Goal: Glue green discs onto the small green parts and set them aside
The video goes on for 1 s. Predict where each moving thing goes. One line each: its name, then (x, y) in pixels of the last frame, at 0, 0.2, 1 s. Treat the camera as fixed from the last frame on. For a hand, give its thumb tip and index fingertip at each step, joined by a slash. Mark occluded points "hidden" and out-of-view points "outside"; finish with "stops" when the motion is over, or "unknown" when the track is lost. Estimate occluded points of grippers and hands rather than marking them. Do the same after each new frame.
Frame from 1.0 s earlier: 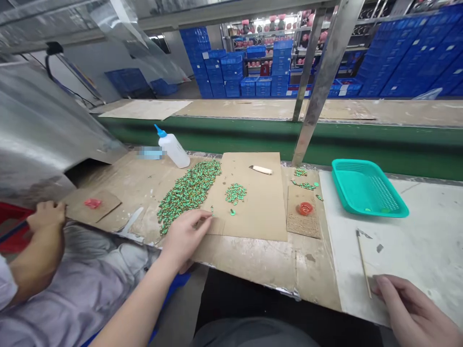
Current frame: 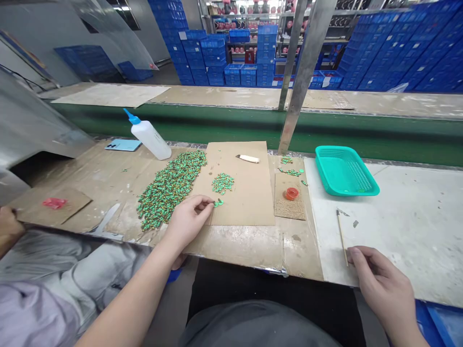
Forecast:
left hand: (210, 205)/(210, 207) (210, 206)/(212, 201) (223, 199)/(216, 197)

